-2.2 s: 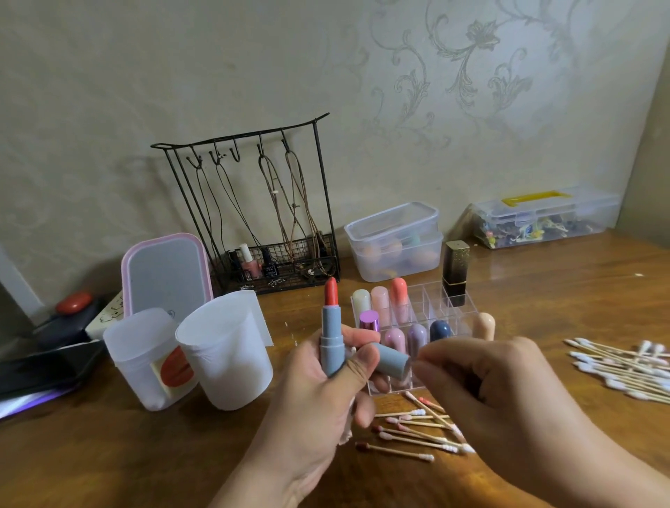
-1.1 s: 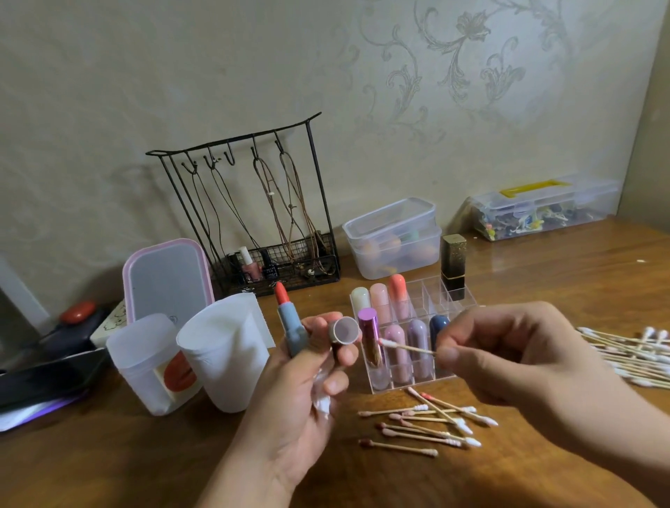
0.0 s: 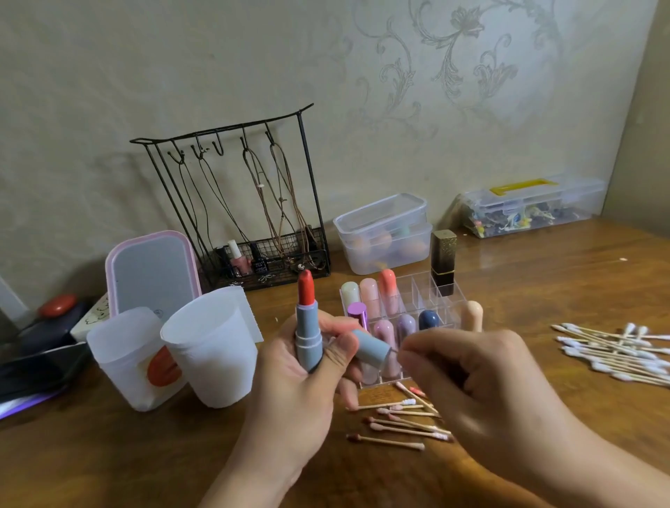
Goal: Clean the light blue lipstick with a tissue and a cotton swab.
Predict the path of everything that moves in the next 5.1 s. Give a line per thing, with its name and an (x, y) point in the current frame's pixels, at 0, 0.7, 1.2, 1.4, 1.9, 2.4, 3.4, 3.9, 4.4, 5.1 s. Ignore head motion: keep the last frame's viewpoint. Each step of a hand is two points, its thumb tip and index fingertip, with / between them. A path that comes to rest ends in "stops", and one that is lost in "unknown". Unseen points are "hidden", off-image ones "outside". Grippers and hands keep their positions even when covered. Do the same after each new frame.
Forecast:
light blue lipstick tube: (308, 329) (306, 323) (273, 318) (281, 316) (288, 321) (298, 323) (281, 318) (318, 334) (315, 335) (333, 339)
light blue lipstick cap: (370, 348) (365, 346) (329, 329) (342, 334) (350, 340) (357, 343) (340, 332) (439, 321) (452, 324) (470, 304)
cotton swab: (396, 351) (393, 352) (371, 375) (384, 353) (380, 366) (393, 348) (415, 392) (433, 404) hidden hidden
crumpled white tissue: hidden hidden (304, 389) (310, 396) hidden hidden (317, 389) (355, 385) (373, 346) (407, 364)
left hand: (363, 339)/(361, 329) (353, 331)/(351, 320) (317, 316)/(328, 314) (326, 316)/(336, 317) (337, 322)/(339, 315) (343, 326)/(341, 316) (332, 325)/(341, 320) (358, 321)/(391, 329) (355, 326)/(373, 303) (390, 361)/(391, 319)
right hand: (396, 372)/(398, 389) (403, 359)/(411, 387) (399, 392)/(400, 403) (409, 377)/(416, 398) (394, 377)/(395, 401) (404, 364)/(411, 387) (384, 398)/(384, 371) (424, 357)/(391, 336) (389, 338)/(405, 310) (425, 366)/(449, 338)

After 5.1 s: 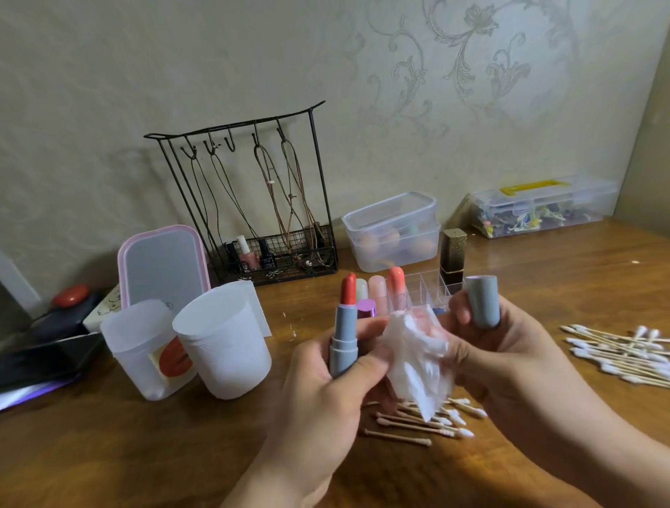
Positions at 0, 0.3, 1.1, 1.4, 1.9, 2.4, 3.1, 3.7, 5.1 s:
light blue lipstick tube: (344, 333) (357, 333) (350, 334) (344, 334) (337, 335) (353, 341) (351, 341) (341, 342) (348, 347)
light blue lipstick cap: (483, 301) (478, 311) (488, 310) (498, 306) (486, 328) (498, 311) (446, 358) (417, 358) (419, 367)
crumpled white tissue: (419, 359) (414, 373) (408, 355) (410, 354) (397, 348) (397, 350) (395, 358) (377, 349) (392, 357)
left hand: (401, 355)/(402, 314) (408, 343)/(415, 302) (409, 346)/(411, 326) (403, 332)/(409, 321) (400, 353)/(408, 311) (403, 355)/(403, 334) (405, 357)/(413, 340) (412, 355)/(397, 359) (398, 347)/(405, 347)
right hand: (438, 361)/(460, 335) (395, 353)/(434, 334) (418, 358)/(429, 331) (406, 357)/(434, 329) (407, 378)/(417, 327) (404, 371)/(438, 337) (427, 372)/(462, 383) (413, 370)/(404, 375) (410, 339)/(439, 381)

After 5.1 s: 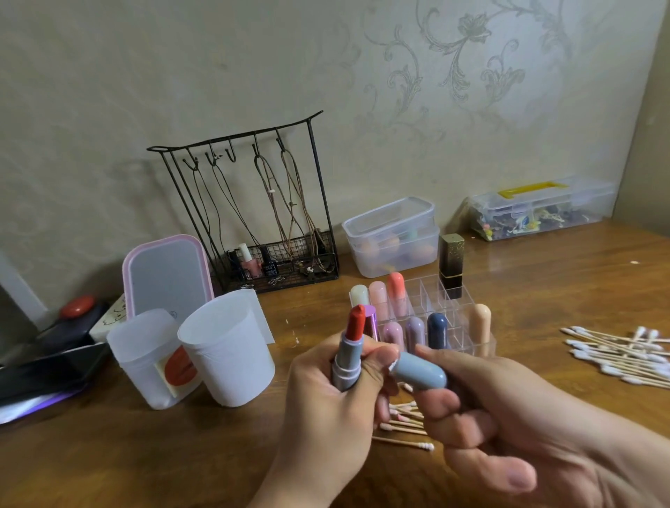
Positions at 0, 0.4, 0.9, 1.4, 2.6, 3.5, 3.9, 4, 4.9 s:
light blue lipstick tube: (349, 354) (298, 330) (303, 334) (348, 345) (375, 349) (400, 364) (400, 368) stops
light blue lipstick cap: (419, 372) (448, 320) (447, 321) (425, 333) (438, 385) (445, 387) (441, 394) (442, 394) (440, 384)
crumpled white tissue: (392, 362) (371, 336) (381, 352) hidden hidden hidden hidden hidden hidden
left hand: (397, 353)/(404, 353) (348, 326)/(360, 329) (367, 319)/(377, 321) (402, 350)/(400, 365) (405, 385)/(413, 327) (430, 381)/(411, 346) (423, 371)/(412, 347) (428, 377)/(411, 355) (449, 387)/(415, 357)
right hand: (409, 345)/(438, 386) (464, 308)/(439, 354) (476, 316)/(422, 326) (430, 375)/(434, 345) (386, 408)/(397, 378) (392, 417)/(387, 377) (394, 431)/(401, 396) (394, 429)/(402, 404) (403, 405)/(426, 407)

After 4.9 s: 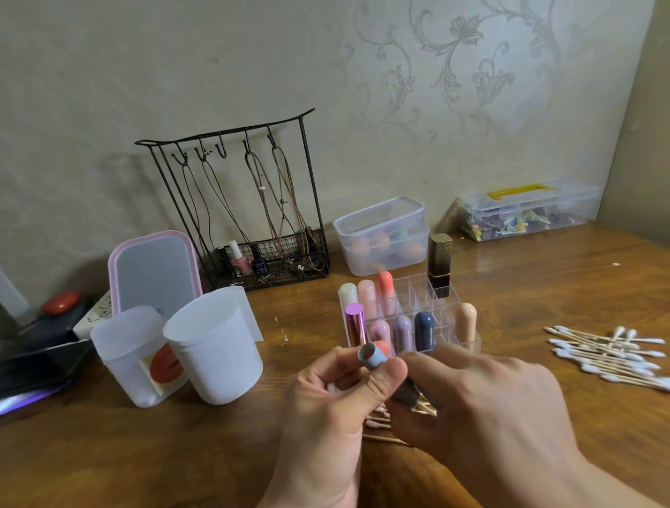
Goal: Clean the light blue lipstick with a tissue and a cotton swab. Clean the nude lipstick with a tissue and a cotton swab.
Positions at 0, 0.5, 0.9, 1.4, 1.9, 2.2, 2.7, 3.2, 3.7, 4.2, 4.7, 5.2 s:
light blue lipstick tube: (385, 369) (401, 341) (379, 333) (381, 350) (446, 292) (448, 327) (439, 346) stops
light blue lipstick cap: (424, 381) (423, 376) (433, 340) (424, 339) (476, 283) (456, 309) (441, 317) stops
crumpled white tissue: hidden hidden (368, 403) (343, 369) (333, 363) (338, 366) (341, 370) (369, 391) (313, 371) (307, 374) (339, 373) (398, 315)
nude lipstick tube: (466, 338) (466, 338) (466, 338) (466, 338) (466, 338) (466, 324) (466, 302) (409, 358) (295, 302) (279, 312) (312, 318) (327, 314)
nude lipstick cap: (466, 316) (466, 316) hidden hidden hidden hidden (480, 280) (430, 324) (398, 351) (365, 392) hidden hidden
left hand: (432, 384)/(401, 355) (407, 354)/(406, 331) (382, 343)/(376, 334) (405, 371)/(376, 342) (375, 340)/(372, 327) (378, 349)/(381, 340) (387, 352)/(388, 341) (421, 363)/(428, 370) (302, 308)/(336, 313) (278, 308)/(311, 311) (308, 315)/(356, 313) (335, 312)/(376, 311)
right hand: (388, 402)/(410, 405) (382, 383)/(389, 369) (406, 355)/(414, 329) (404, 364)/(402, 337) (451, 296)/(457, 282) (437, 328)/(443, 302) (465, 288)/(471, 278) (423, 337)/(410, 321) (390, 359)/(400, 323) (374, 382)/(373, 385) (335, 407)/(345, 377) (407, 332)/(430, 328)

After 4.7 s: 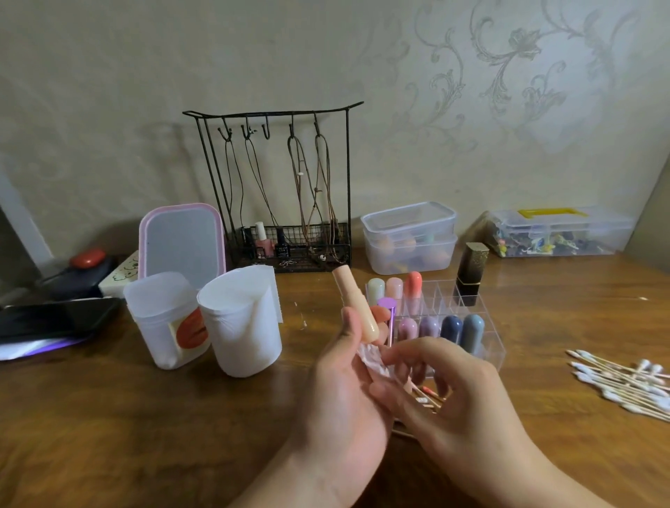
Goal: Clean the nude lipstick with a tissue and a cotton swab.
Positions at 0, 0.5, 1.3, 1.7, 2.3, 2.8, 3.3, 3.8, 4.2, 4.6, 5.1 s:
crumpled white tissue: (375, 361) (441, 313) (443, 313) (406, 311) (399, 325) (397, 333) (404, 327) (396, 331) (400, 338) (404, 336) (417, 350)
nude lipstick tube: (357, 304) (374, 303) (412, 319) (425, 319) (439, 314) (425, 322) (421, 336) (412, 338) (408, 334) (414, 338) (439, 335)
left hand: (350, 302)/(398, 306) (383, 301)/(417, 307) (430, 329)/(454, 325) (443, 322)/(451, 312) (411, 338)/(391, 284) (391, 335)/(424, 310) (433, 337)/(427, 326) (403, 325)/(421, 321) (417, 328)/(426, 317) (410, 341)/(432, 334) (411, 316)/(426, 317)
right hand: (368, 393)/(376, 366) (450, 331)/(472, 331) (428, 330)/(408, 346) (413, 350)/(406, 351) (459, 342)/(421, 351) (433, 357)/(434, 328) (425, 360)/(428, 332) (435, 352)/(410, 373) (437, 365)/(421, 378) (424, 362)/(417, 401) (446, 327)/(423, 355)

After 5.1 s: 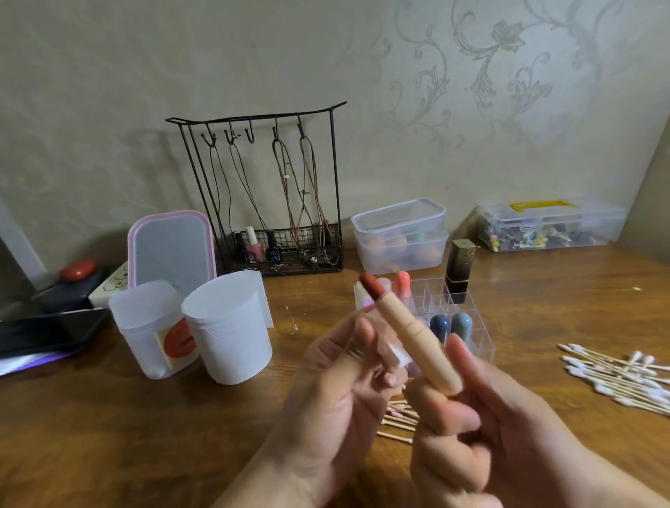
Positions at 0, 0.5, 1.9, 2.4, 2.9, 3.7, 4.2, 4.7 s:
crumpled white tissue: (396, 354) hidden (437, 426) (390, 386) (396, 391) (397, 388) (396, 386) (400, 395)
nude lipstick tube: (416, 338) (417, 325) (441, 369) (421, 348) (432, 349) (412, 347) stops
cotton swab: hidden hidden (550, 295) (451, 340) (459, 341) (446, 350) stops
left hand: (386, 319)/(406, 319) (423, 346)/(448, 343) (446, 374)/(474, 375) (440, 374)/(445, 347) (448, 372)/(463, 352) (444, 382)/(449, 355) (441, 373)/(456, 359) (425, 371)/(429, 348)
right hand: (423, 329)/(395, 361) (441, 356)/(443, 417) (565, 297)/(557, 301) (448, 347)/(436, 347) (447, 347)/(430, 343) (439, 356)/(421, 351) (437, 354)/(419, 348) (438, 356)/(421, 353)

